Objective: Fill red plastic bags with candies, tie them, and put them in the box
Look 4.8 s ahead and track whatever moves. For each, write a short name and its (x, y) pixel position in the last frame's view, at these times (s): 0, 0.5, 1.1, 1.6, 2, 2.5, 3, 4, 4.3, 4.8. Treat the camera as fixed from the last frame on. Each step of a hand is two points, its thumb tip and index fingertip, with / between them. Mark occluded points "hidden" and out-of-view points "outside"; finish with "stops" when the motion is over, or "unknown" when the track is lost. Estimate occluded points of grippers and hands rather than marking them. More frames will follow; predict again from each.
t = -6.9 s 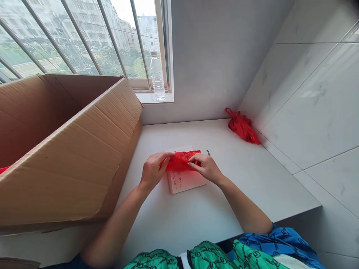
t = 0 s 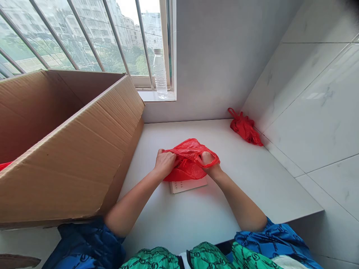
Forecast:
red plastic bag: (188, 160) (189, 161) (187, 161) (187, 157) (181, 163) (186, 166) (185, 167) (174, 168) (176, 171) (177, 171)
red and white wrapped candies: (181, 162) (183, 162) (187, 158) (190, 155) hidden hidden hidden hidden hidden hidden
left hand: (178, 158)/(174, 163) (177, 158)/(179, 162) (182, 177)/(177, 175) (168, 160)/(169, 160) (135, 122)/(135, 110) (177, 140)/(194, 138) (184, 148)/(183, 137) (151, 147)/(153, 146) (159, 163)/(158, 153) (177, 170)/(175, 157)

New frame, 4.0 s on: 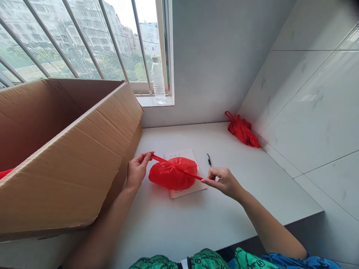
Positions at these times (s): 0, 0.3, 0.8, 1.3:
left hand: (151, 152)/(153, 151) (159, 168)/(158, 158) (176, 175)/(174, 161) (177, 176)/(176, 166)
right hand: (204, 179)/(211, 184) (200, 183)/(198, 161) (175, 181)/(178, 156) (176, 184)/(176, 160)

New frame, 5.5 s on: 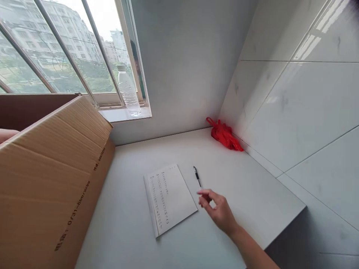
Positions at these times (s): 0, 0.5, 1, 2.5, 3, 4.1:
red plastic bag: hidden hidden (205, 143) (168, 199) (173, 203) (167, 224)
crumpled red plastic bag: (225, 135) (221, 133) (226, 153) (216, 152) stops
right hand: (200, 196)/(197, 194) (216, 141)/(218, 137) (206, 149)/(207, 150) (194, 184)/(190, 178) (178, 209)/(181, 207) (167, 218)/(169, 212)

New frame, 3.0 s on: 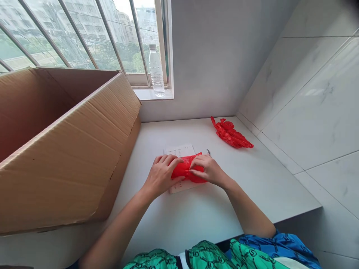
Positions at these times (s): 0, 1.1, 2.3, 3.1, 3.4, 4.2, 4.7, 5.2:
red plastic bag: (186, 168) (182, 178) (188, 168) (177, 169) (178, 170) (179, 165) stops
left hand: (181, 174)/(181, 163) (161, 162)/(159, 160) (174, 167)/(178, 163) (170, 170)/(172, 160) (178, 163)/(178, 159) (172, 170)/(173, 165) (169, 167)/(173, 163) (173, 162)/(172, 156)
right hand: (190, 173)/(192, 172) (182, 174)/(183, 172) (198, 168)/(193, 158) (188, 161)/(183, 160) (189, 157)/(185, 164) (193, 157)/(188, 154) (190, 161)/(185, 161) (188, 158)/(181, 157)

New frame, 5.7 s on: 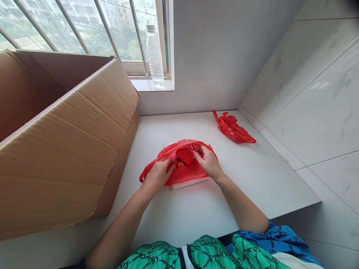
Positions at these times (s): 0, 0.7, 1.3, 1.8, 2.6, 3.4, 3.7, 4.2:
red plastic bag: (181, 163) (182, 163) (182, 163) (181, 163) (182, 165) (176, 157) (179, 155) (177, 162)
red and gold wrapped candies: (184, 158) (181, 160) (179, 162) (182, 162) (180, 165) hidden hidden hidden
left hand: (173, 164)/(176, 163) (176, 165)/(170, 172) (174, 164)/(168, 172) (176, 160)/(176, 162) (154, 183)/(148, 171) (143, 103)/(136, 96) (163, 117)/(156, 95) (182, 142)/(180, 133)
right hand: (194, 151)/(193, 151) (194, 155)/(190, 155) (194, 160)/(187, 160) (190, 154)/(187, 160) (213, 166)/(209, 163) (239, 94)/(228, 99) (211, 116)/(208, 100) (188, 130)/(178, 130)

